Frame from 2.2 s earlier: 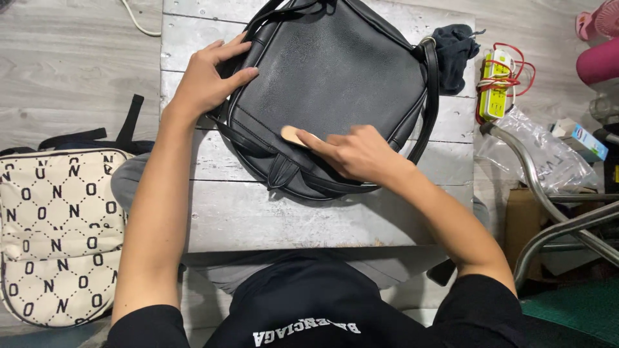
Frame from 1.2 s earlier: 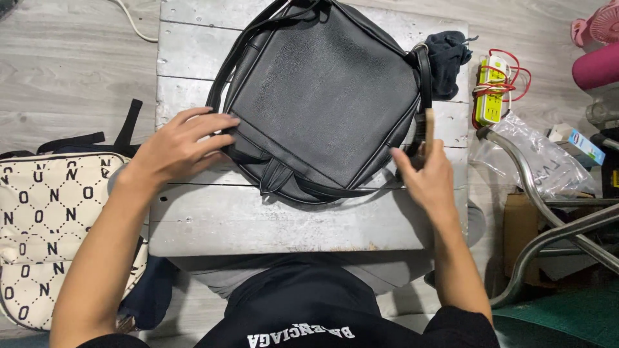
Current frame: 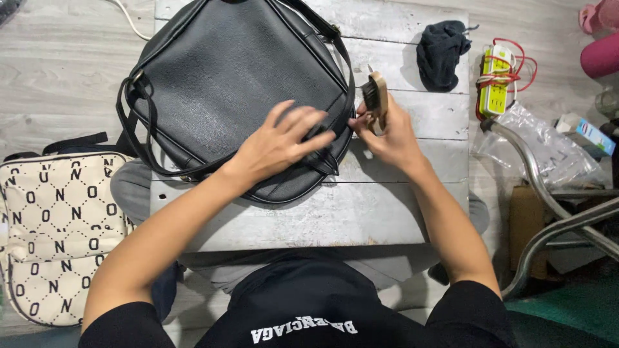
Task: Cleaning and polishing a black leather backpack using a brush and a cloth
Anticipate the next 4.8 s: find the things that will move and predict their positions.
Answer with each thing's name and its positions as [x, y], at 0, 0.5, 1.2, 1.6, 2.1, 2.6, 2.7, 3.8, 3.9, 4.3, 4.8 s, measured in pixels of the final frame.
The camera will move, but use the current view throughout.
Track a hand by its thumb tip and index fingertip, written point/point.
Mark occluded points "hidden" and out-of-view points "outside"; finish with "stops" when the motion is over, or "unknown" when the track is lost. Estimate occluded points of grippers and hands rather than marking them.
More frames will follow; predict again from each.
black leather backpack: [240, 97] [233, 98] [238, 100] [234, 102] [236, 100] [236, 93] [233, 91] [225, 88] stops
wooden-handled brush: [378, 102] [358, 121] [344, 169] [316, 142] [398, 87] [383, 94] [383, 94] [390, 96] [390, 96] [390, 96] [375, 89]
dark cloth: [442, 55] [442, 55] [442, 55] [442, 55] [442, 55] [442, 55] [442, 55] [328, 102] [338, 88] [424, 52] [428, 57]
left hand: [313, 138]/[330, 132] [312, 165]/[325, 137] [309, 164]/[318, 136] [306, 159]/[318, 119] [304, 143]/[312, 132] [296, 130]/[302, 127] [295, 124]/[301, 122] [295, 115]/[301, 108] [295, 115]/[303, 108] [294, 115]/[304, 108] [299, 115]/[302, 111]
right hand: [348, 119]/[362, 108] [337, 127]/[346, 116] [337, 175]/[348, 165] [299, 145]/[321, 146] [394, 102]/[405, 101] [383, 104]/[390, 90] [382, 107]/[390, 93] [323, 111]/[321, 87] [335, 93]/[335, 72] [400, 64]/[435, 19] [375, 93]/[374, 84]

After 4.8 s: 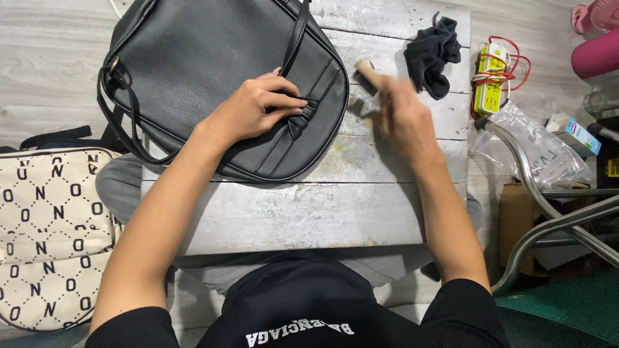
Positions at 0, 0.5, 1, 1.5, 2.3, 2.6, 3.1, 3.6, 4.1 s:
wooden-handled brush: [378, 85] [354, 88] [354, 89] [346, 109] [306, 172] [310, 166] [299, 179] [332, 137] [344, 117]
right hand: [378, 89]/[376, 80] [361, 98]/[346, 81] [362, 103]/[346, 85] [359, 132]/[342, 115] [326, 182]/[296, 174] [328, 180]/[295, 171] [317, 189]/[289, 183] [354, 150]/[324, 137] [359, 134]/[338, 118]

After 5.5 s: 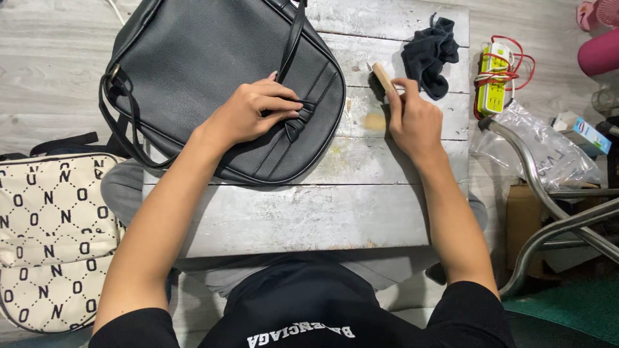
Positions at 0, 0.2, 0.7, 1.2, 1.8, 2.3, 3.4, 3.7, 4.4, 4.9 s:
dark cloth: [429, 55] [429, 55] [429, 52] [337, 95] [331, 111] [305, 151] [311, 152] [310, 145] [451, 62] [432, 50]
right hand: [388, 94]/[393, 81] [388, 89]/[395, 89] [413, 59]/[453, 20] [344, 92]/[336, 67] [336, 122]/[331, 96] [317, 165]/[303, 147] [301, 167]/[298, 142] [313, 160]/[303, 136] [488, 48]/[483, 41] [430, 72]/[438, 42]

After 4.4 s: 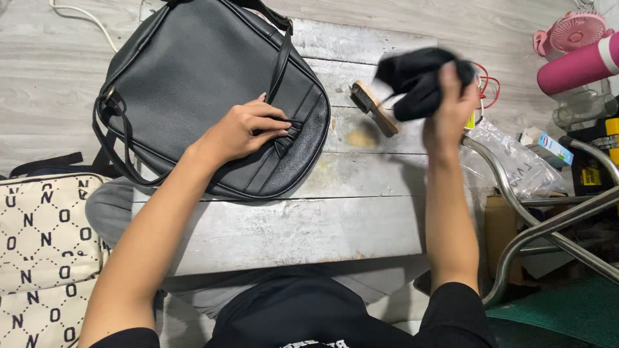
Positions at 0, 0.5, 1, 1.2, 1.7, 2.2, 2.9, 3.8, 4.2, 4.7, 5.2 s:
wooden-handled brush: [375, 108] [375, 108] [376, 105] [374, 102] [349, 120] [320, 143] [332, 123] [330, 126] [329, 125] [318, 153] [294, 189]
dark cloth: [422, 81] [405, 71] [409, 74] stops
left hand: [281, 134]/[290, 128] [281, 135]/[286, 127] [283, 132]/[289, 130] [284, 132]/[288, 130] [283, 132]/[288, 128] [283, 132]/[287, 128] [281, 131]/[285, 130] [281, 124]/[280, 115] [280, 121]/[273, 119] stops
right hand: [452, 69]/[449, 63] [405, 91]/[410, 64] [376, 124]/[387, 113] [378, 112]/[386, 108] [349, 135]/[347, 109] [328, 149]/[318, 136] [335, 130]/[330, 117] [334, 137]/[326, 121] [335, 137]/[328, 124] [324, 166]/[311, 153] [309, 201]/[292, 185]

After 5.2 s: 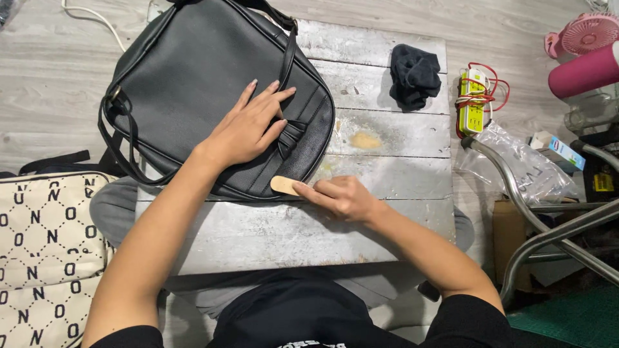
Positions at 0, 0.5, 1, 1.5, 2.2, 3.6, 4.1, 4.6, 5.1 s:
wooden-handled brush: [298, 189] [297, 188] [318, 162] [318, 160] [316, 167] [336, 114] [328, 128] [327, 129] [338, 113]
right hand: [312, 201]/[295, 185] [311, 192]/[295, 183] [325, 174]/[314, 159] [322, 168]/[315, 155] [322, 173]/[312, 162] [342, 125]/[334, 109] [336, 136]/[327, 124] [333, 137]/[324, 124] [343, 125]/[335, 109]

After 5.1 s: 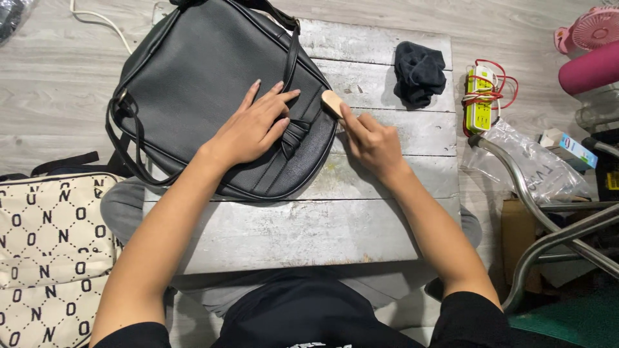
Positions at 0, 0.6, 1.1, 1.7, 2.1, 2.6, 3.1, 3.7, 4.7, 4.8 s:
wooden-handled brush: [340, 111] [341, 114] [332, 131] [334, 126] [333, 126] [342, 117] [333, 126] [334, 131] stops
right hand: [346, 123]/[338, 107] [346, 125]/[340, 109] [339, 139]/[331, 128] [341, 136]/[333, 122] [340, 139]/[330, 122] [346, 127]/[340, 115] [339, 136]/[329, 121] [338, 139]/[332, 128] stops

